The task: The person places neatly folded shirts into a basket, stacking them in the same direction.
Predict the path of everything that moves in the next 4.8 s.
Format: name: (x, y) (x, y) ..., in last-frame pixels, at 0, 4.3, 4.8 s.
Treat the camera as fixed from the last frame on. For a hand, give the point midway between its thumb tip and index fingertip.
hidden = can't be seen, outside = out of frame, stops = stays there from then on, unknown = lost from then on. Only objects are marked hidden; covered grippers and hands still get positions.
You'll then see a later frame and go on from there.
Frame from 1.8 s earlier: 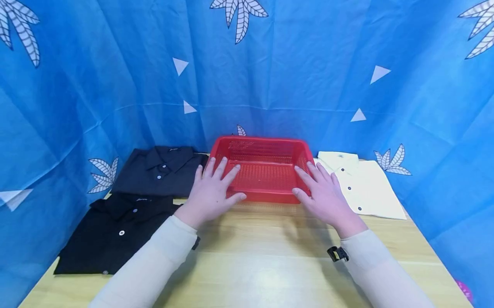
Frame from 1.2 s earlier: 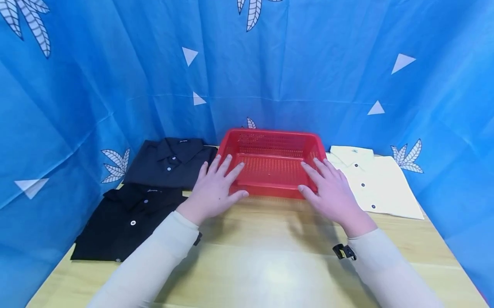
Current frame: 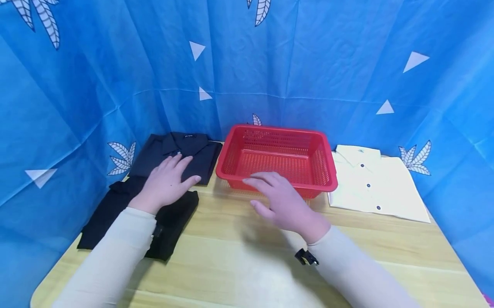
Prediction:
right hand: (243, 193) (177, 217) (179, 216)

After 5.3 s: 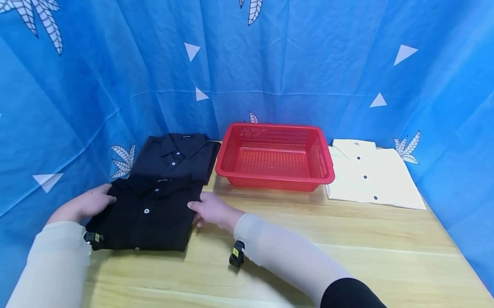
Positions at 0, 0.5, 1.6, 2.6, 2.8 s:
folded black shirt: (146, 214) (151, 204) (193, 173) (260, 145) hidden
left hand: (106, 189) (112, 181) (151, 144) (216, 118) unknown
right hand: (184, 208) (193, 196) (232, 165) (292, 134) unknown

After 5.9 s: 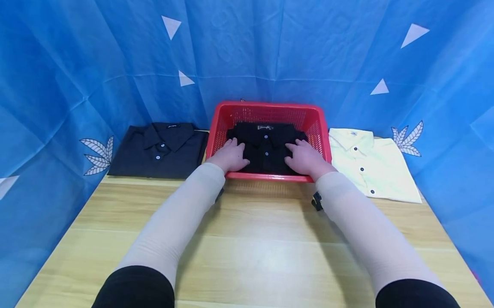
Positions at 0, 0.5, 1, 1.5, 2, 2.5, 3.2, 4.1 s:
left hand: (243, 153) (242, 160) (238, 149) (199, 137) (157, 140) (132, 150) (122, 157) (111, 163)
right hand: (284, 151) (281, 157) (278, 153) (230, 168) (184, 195) (181, 178) (184, 177) (185, 184)

